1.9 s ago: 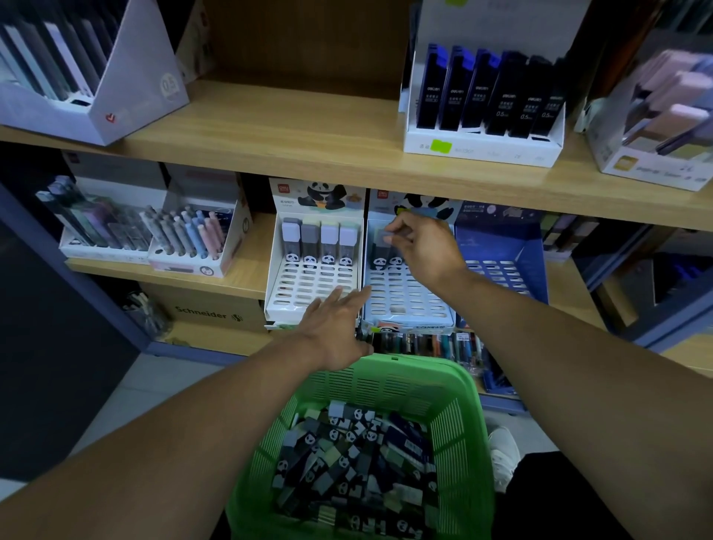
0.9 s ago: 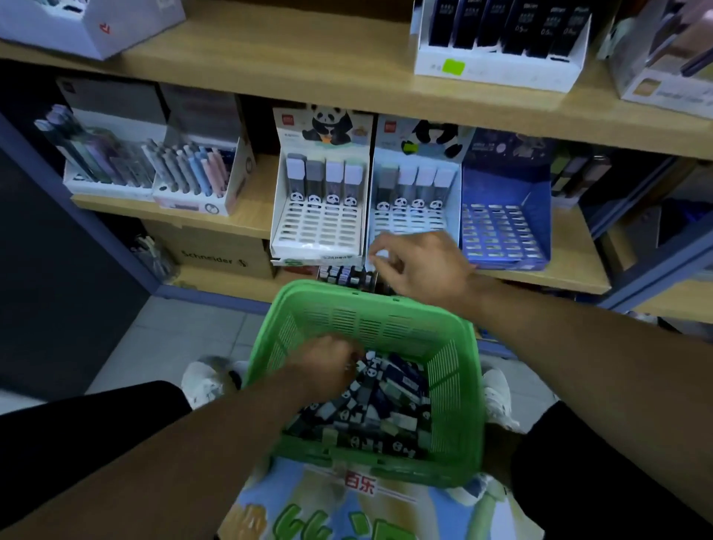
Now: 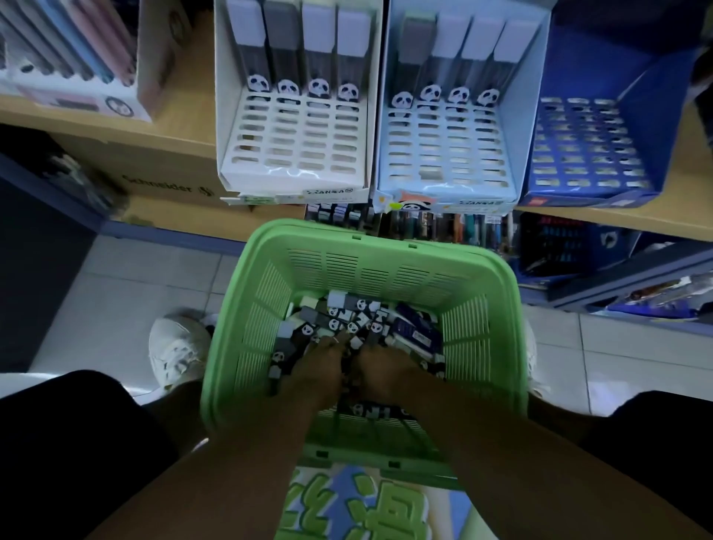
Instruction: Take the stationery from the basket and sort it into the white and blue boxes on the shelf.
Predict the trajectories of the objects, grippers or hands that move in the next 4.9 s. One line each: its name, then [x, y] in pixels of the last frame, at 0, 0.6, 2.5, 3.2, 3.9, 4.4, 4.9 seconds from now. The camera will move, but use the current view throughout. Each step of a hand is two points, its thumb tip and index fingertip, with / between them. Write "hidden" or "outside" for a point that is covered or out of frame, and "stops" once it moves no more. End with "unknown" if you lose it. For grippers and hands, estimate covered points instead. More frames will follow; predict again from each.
lavender-capped panda lead case: hidden hidden hidden hidden hidden [419, 377] [512, 103]
bunch of panda lead cases: hidden hidden hidden hidden [329, 361] [349, 354] [359, 218]
left hand: [342, 375]/[346, 340] [332, 364]/[333, 345] [308, 354]/[305, 352] [308, 340]/[300, 349] [334, 309]/[327, 328] [379, 301]/[387, 336] [421, 209]/[403, 220]
right hand: [345, 395]/[357, 378] [365, 403]/[365, 380] [349, 354]/[327, 315] [343, 360]/[341, 337] [319, 356]/[313, 336] [384, 362]/[380, 299] [487, 85]/[495, 79]

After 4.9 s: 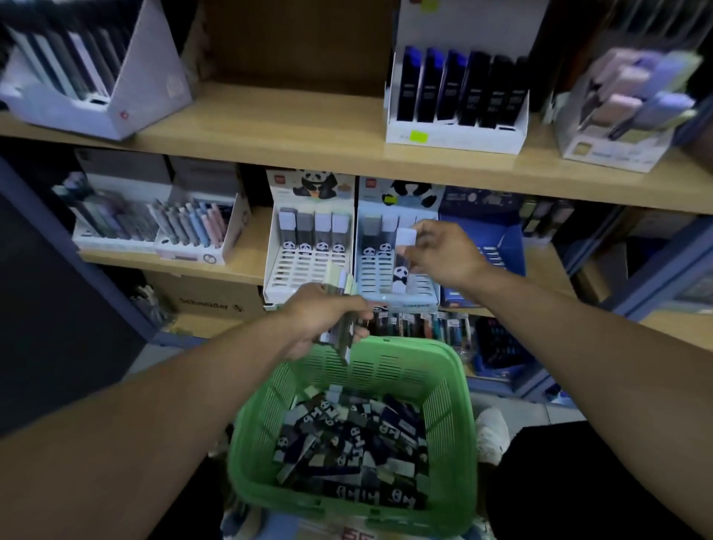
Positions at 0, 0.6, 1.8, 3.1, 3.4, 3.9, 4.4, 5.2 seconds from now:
lavender-capped panda lead case: [403, 259] [387, 226] [384, 231] stops
green-capped panda lead case: hidden hidden hidden [382, 264] [401, 228] [398, 235] stops
bunch of panda lead cases: [341, 312] [354, 287] [359, 288] [346, 287] [349, 291] stops
left hand: [371, 305]/[364, 313] [373, 270]/[373, 279] [379, 268]/[377, 281] [365, 262]/[371, 273] [367, 272]/[370, 278] [371, 273]/[372, 280] [368, 273]/[369, 279] [361, 271]/[369, 275]
right hand: [400, 250]/[403, 247] [399, 228]/[394, 215] [399, 221]/[395, 220] [388, 239]/[388, 244] [409, 221]/[416, 219] [404, 232]/[407, 232] [412, 233]/[408, 229] [409, 225]/[409, 217]

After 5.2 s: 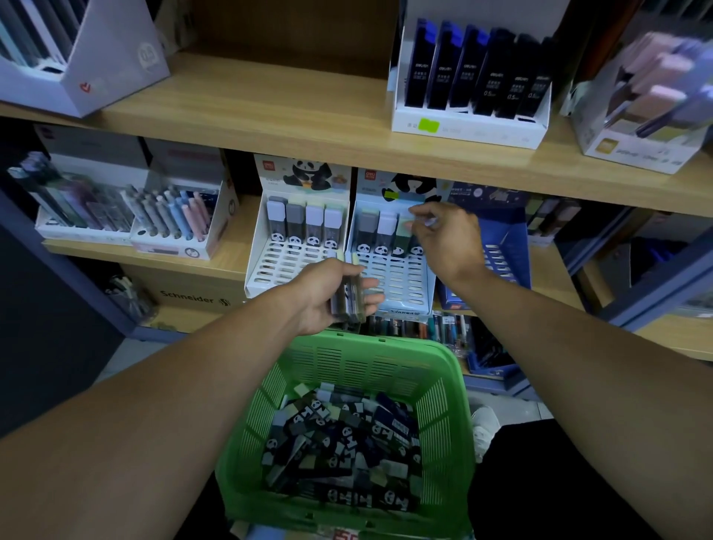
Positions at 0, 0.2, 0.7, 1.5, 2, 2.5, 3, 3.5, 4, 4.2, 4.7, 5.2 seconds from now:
lavender-capped panda lead case: hidden hidden hidden hidden hidden hidden hidden hidden [330, 270] [322, 274] [296, 224] [273, 226]
bunch of panda lead cases: [349, 293] [348, 284] [357, 289] [333, 282] [342, 301] [338, 304] [338, 304] [344, 303] [308, 277] [297, 280] [237, 281] [244, 285]
left hand: [359, 271]/[367, 275] [362, 263]/[371, 269] [398, 266]/[386, 283] [336, 260]/[344, 259] [357, 274]/[362, 275] [359, 277]/[363, 279] [361, 277]/[365, 280] [364, 276]/[369, 278] [332, 261]/[349, 269] [324, 265]/[336, 275] [249, 259]/[259, 262] [260, 268]/[270, 269]
right hand: [411, 221]/[411, 213] [372, 260]/[367, 260] [375, 256]/[374, 266] [436, 228]/[431, 216] [434, 224]/[423, 216] [440, 221]/[432, 211] [434, 225]/[428, 221] [445, 236]/[432, 214] [341, 251]/[341, 243] [333, 252]/[334, 247] [308, 213]/[306, 209] [284, 223]/[281, 221]

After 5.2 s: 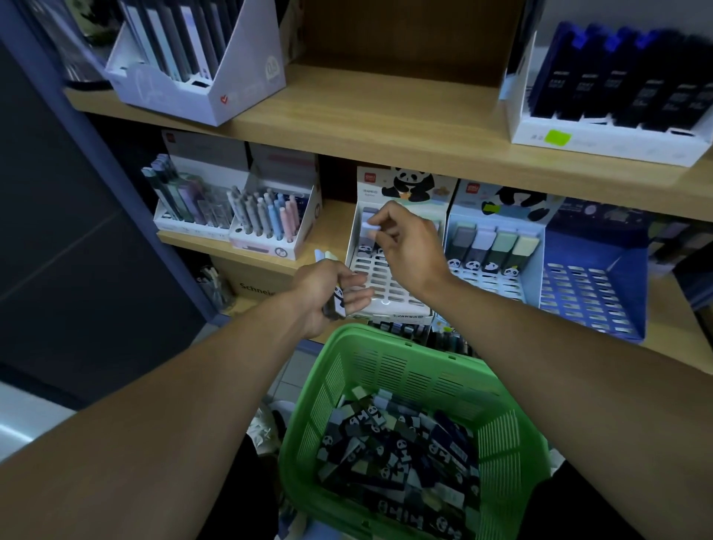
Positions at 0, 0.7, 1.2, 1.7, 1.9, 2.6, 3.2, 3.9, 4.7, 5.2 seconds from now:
yellow-capped panda lead case: hidden hidden hidden [370, 285] [392, 249] [386, 237] [385, 238] [380, 239] [381, 228] [381, 228]
lavender-capped panda lead case: hidden hidden hidden hidden [351, 293] [354, 279] [354, 275] [356, 270] [400, 248] [401, 240]
bunch of panda lead cases: [333, 289] [333, 292] [345, 286] [355, 295] hidden hidden hidden hidden hidden hidden
left hand: [350, 275]/[358, 275] [342, 274]/[351, 274] [350, 268]/[367, 281] [382, 267]/[386, 288] [368, 267]/[382, 280] [358, 262]/[370, 273] [380, 271]/[374, 278] [367, 245]/[391, 265] [391, 281]/[395, 250] [380, 266]/[399, 223]
right hand: [377, 231]/[375, 229] [381, 216]/[373, 216] [383, 222]/[373, 217] [385, 262]/[386, 260] [416, 227]/[418, 225] [397, 224]/[397, 224] [398, 220]/[392, 220] [389, 227]/[384, 231] [411, 229]/[415, 222] [413, 227]/[410, 224]

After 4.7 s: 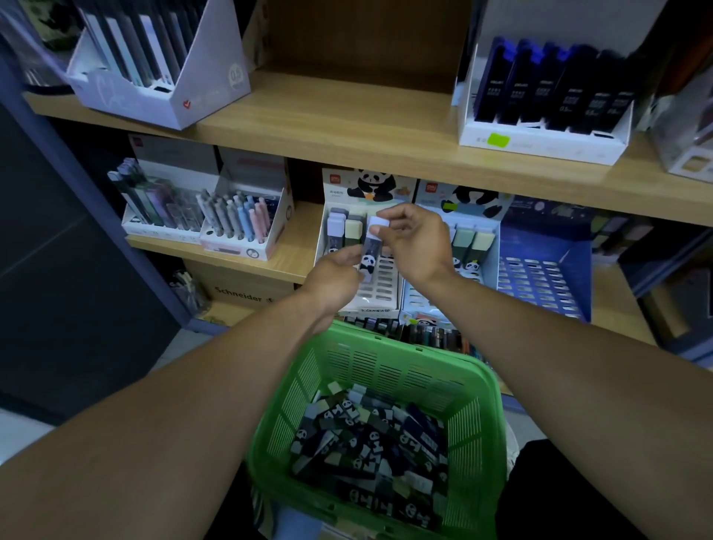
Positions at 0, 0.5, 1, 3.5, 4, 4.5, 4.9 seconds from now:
left hand: [358, 278]/[362, 248] [347, 264]/[364, 222] [340, 265]/[361, 215] unknown

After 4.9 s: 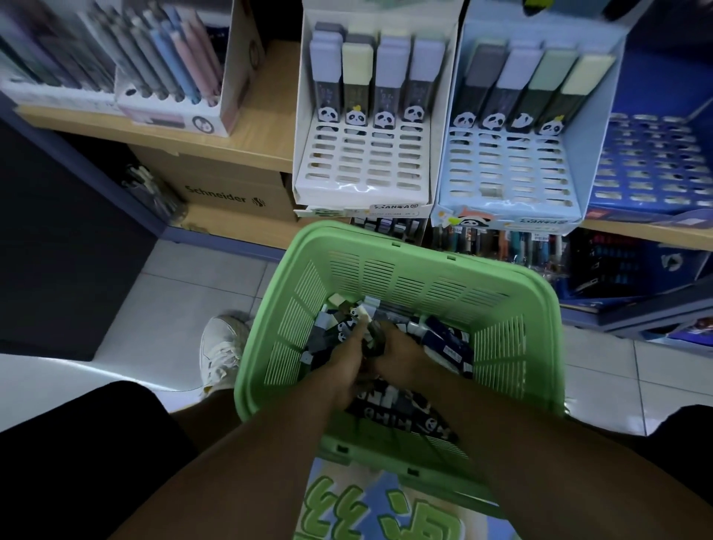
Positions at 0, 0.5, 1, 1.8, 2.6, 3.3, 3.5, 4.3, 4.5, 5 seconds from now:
yellow-capped panda lead case: [371, 332] [374, 330] [404, 298] [509, 173] [497, 56] [425, 72] [422, 75] [422, 80] [420, 81] [426, 73]
bunch of dark blue lead cases: hidden hidden hidden [412, 279] [385, 189] [346, 196] [343, 193] [361, 185] [372, 176] [380, 164]
left hand: [370, 319]/[380, 345] [339, 321]/[363, 339] [385, 329]/[416, 357] [495, 190]/[511, 236] [451, 161]/[445, 169] [366, 151]/[377, 158] [360, 150]/[370, 152] [382, 143]/[391, 144] [396, 127]/[407, 140] [405, 101]/[421, 145]
right hand: [355, 360]/[359, 337] [360, 360]/[361, 330] [383, 301]/[393, 314] [492, 108]/[458, 133] [509, 22]/[459, 99] [431, 46]/[425, 22] [441, 59]/[426, 49] [444, 52]/[435, 46] [443, 51]/[432, 49] [440, 48]/[435, 47]

